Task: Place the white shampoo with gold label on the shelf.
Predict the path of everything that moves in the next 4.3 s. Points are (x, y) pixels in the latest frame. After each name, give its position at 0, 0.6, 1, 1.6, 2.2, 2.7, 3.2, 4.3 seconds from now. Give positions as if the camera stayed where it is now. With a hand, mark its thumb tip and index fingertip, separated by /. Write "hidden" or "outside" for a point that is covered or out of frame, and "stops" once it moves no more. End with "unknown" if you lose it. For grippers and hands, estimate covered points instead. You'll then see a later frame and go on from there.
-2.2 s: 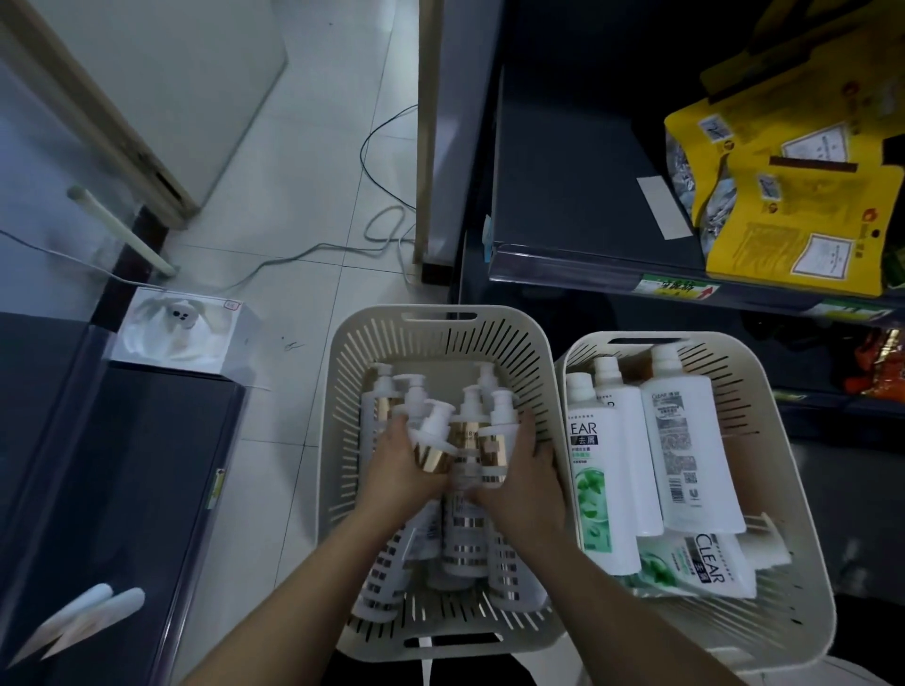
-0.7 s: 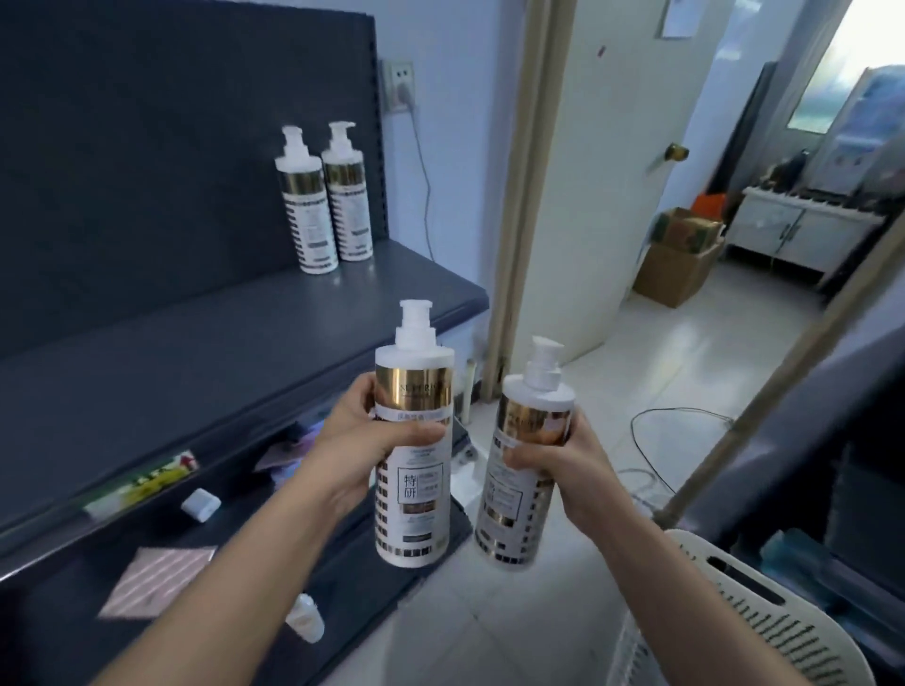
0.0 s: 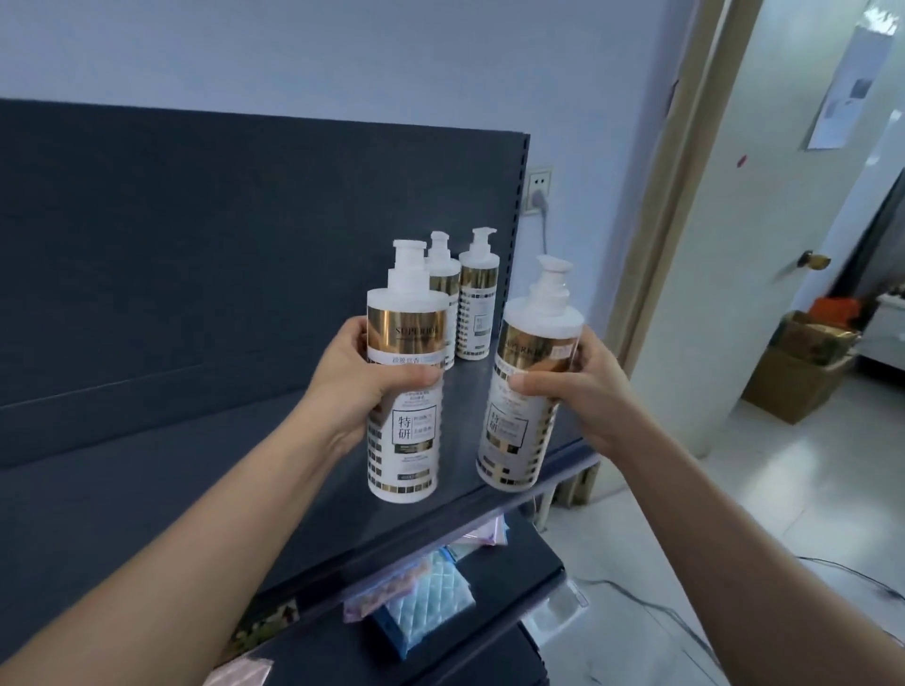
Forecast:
white pump bottle with gold label: (406, 385) (400, 323) (395, 323) (393, 321) (397, 316) stops
white pump bottle with gold label: (527, 385) (503, 317) (505, 313) (503, 304) (498, 307) stops
left hand: (438, 382)/(405, 330) (428, 319)/(393, 286) (420, 320)/(386, 292) (415, 325)/(390, 292) (417, 325)/(394, 297) (416, 362)/(395, 342) (470, 429)/(454, 392) outside
right hand: (509, 394)/(528, 334) (491, 334)/(491, 297) (494, 331)/(491, 295) (481, 327)/(491, 294) (480, 330)/(491, 300) (493, 351)/(513, 309) (570, 440)/(599, 403) outside

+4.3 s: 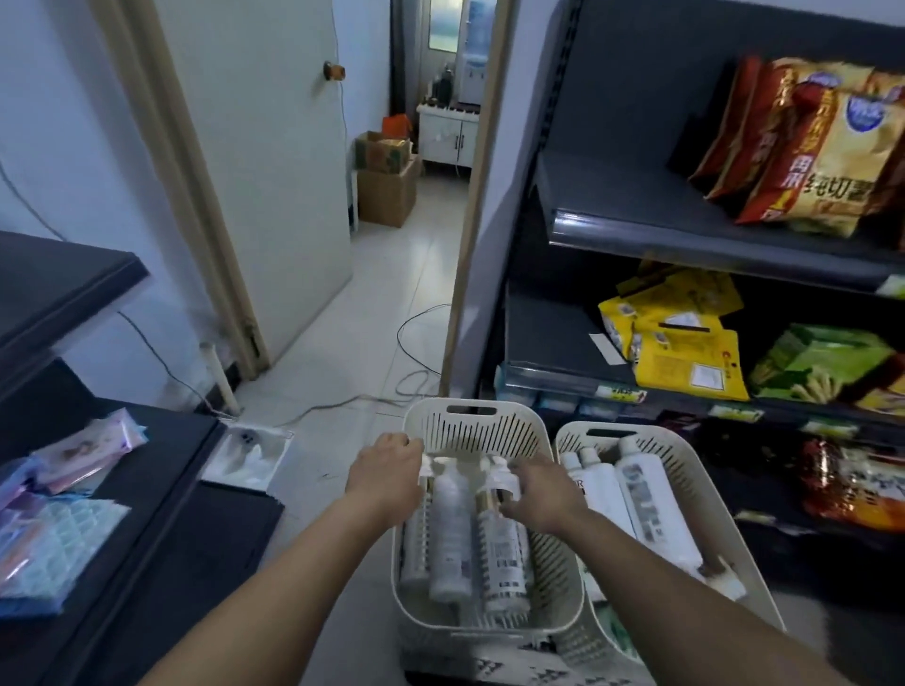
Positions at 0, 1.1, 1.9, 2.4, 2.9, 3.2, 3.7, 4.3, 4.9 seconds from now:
white pump bottle with gold label: (451, 535) (456, 527) (455, 487) (341, 488) outside outside outside outside outside
white pump bottle with gold label: (501, 552) (502, 542) (498, 482) (396, 450) (71, 417) outside outside outside outside
left hand: (418, 477)/(416, 449) (483, 505)/(449, 512) (470, 462)/(468, 484) (364, 450)/(344, 456) outside outside outside outside outside
right hand: (494, 505)/(509, 471) (478, 546)/(499, 526) (479, 478)/(481, 462) (369, 463)/(375, 431) (34, 436)/(81, 373) outside outside outside outside

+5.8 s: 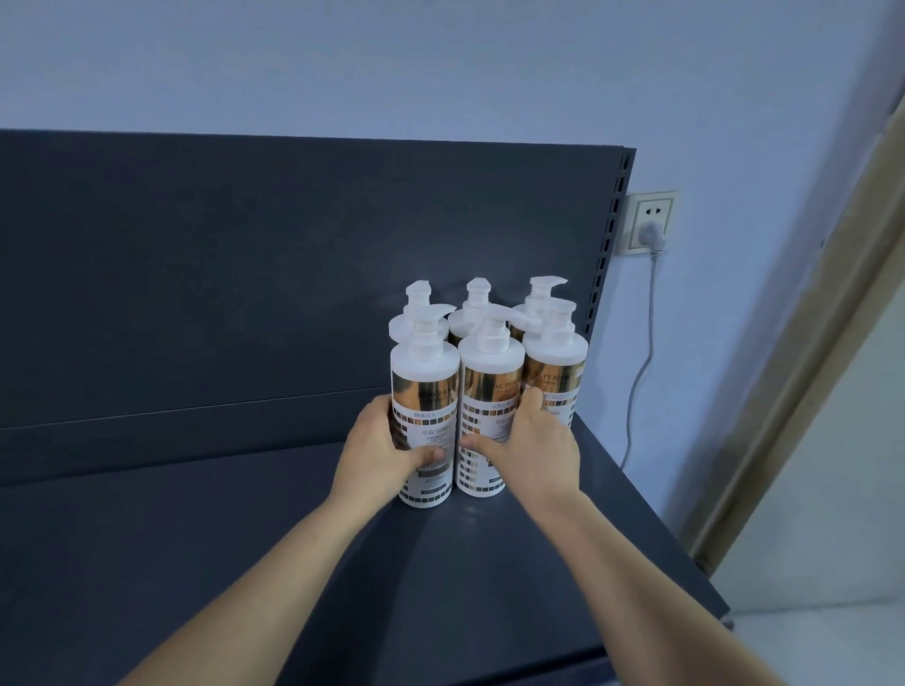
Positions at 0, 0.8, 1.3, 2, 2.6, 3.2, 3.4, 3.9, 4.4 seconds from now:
left hand: (445, 451)/(417, 403) (413, 545)/(411, 494) outside unknown
right hand: (460, 434)/(518, 411) (562, 581)/(580, 564) outside unknown

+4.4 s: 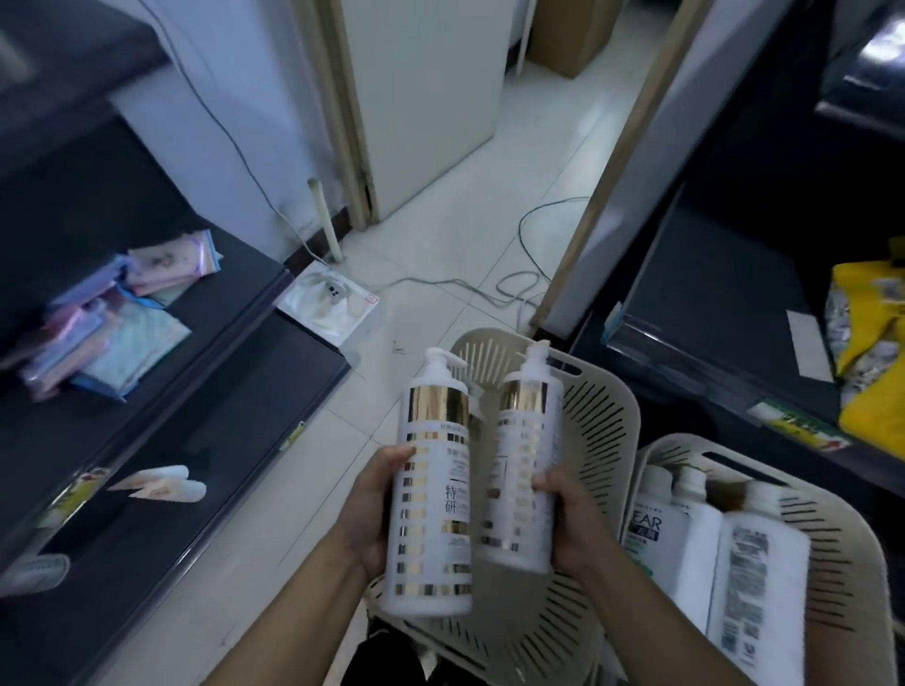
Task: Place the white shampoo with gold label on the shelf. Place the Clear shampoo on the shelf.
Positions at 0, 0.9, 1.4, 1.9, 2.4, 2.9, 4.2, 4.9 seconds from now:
white pump bottle with gold label: (431, 492) outside outside outside outside outside outside outside
white pump bottle with gold label: (523, 464) outside outside outside outside outside outside outside
left hand: (434, 469)/(463, 469) outside outside outside outside outside outside (372, 383)/(387, 352)
right hand: (518, 494)/(498, 472) outside/(12, 267) outside outside outside outside (34, 92)/(72, 19) (469, 431)/(519, 381)

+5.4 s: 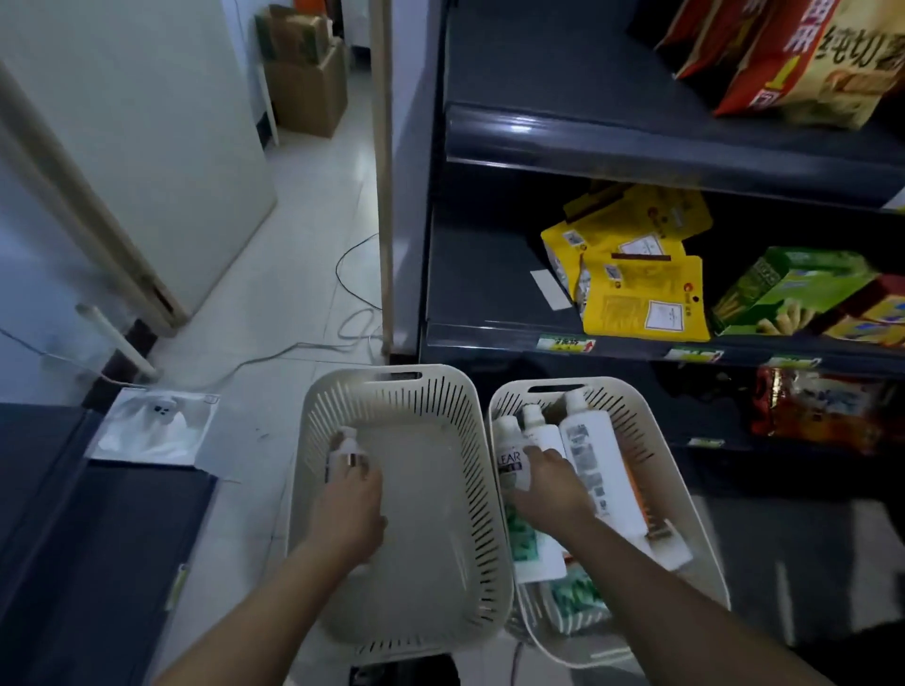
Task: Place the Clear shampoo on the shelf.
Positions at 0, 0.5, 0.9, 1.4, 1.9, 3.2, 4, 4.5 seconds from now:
white pump bottle with gold label: (346, 481) (350, 498) (377, 498) (416, 507) (378, 501) hidden outside hidden
white and green Clear shampoo bottle: (526, 502) (526, 502) (509, 470) (523, 476) (537, 437) hidden hidden hidden
left hand: (386, 513)/(377, 474) (360, 504)/(335, 487) (403, 517)/(351, 487) (428, 514)/(418, 501) (399, 493)/(393, 465) unknown
right hand: (506, 484)/(528, 450) (506, 477)/(545, 461) (499, 477)/(537, 458) (512, 482)/(543, 465) (507, 426)/(531, 360) unknown

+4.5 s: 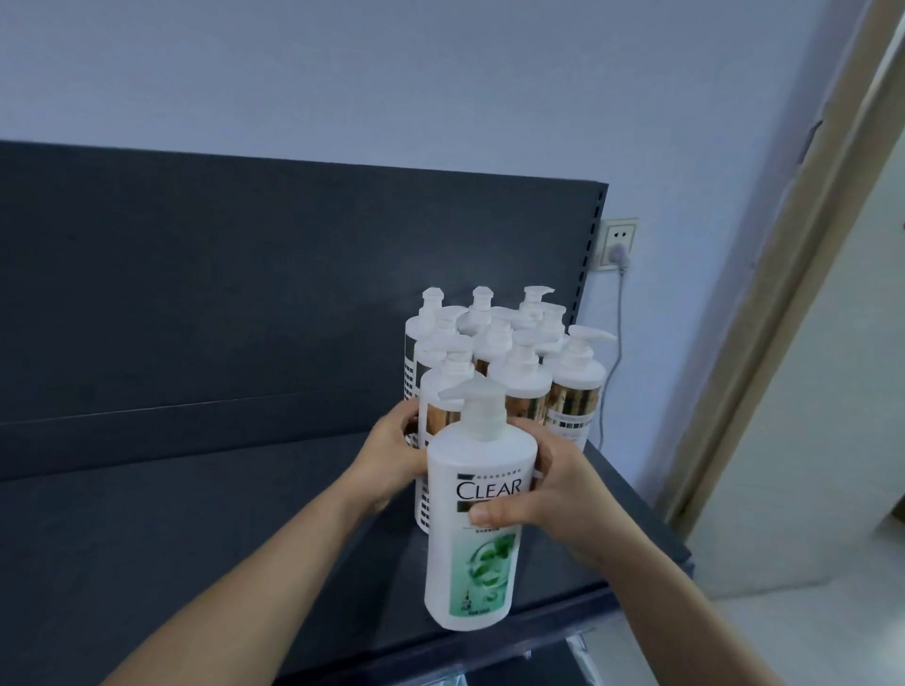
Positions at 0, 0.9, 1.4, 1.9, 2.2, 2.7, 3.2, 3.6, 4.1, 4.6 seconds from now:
white and green Clear shampoo bottle: (477, 516) (294, 449) (313, 402) (323, 388) (325, 389) (330, 387) (329, 386) (326, 384) (326, 384) hidden
left hand: (459, 459)/(450, 411) (304, 479)/(308, 430) (329, 424)/(320, 389) (336, 411)/(320, 382) (339, 407)/(319, 382) (339, 414)/(320, 387) (341, 422)/(318, 398) (349, 476)/(337, 443) (504, 654)/(513, 565) outside
right hand: (473, 523)/(477, 442) (285, 458)/(313, 390) (306, 400)/(334, 384) (325, 426)/(344, 386) (391, 421)/(442, 413) (416, 435)/(489, 405) (413, 436)/(491, 400) (454, 491)/(511, 448) outside unknown

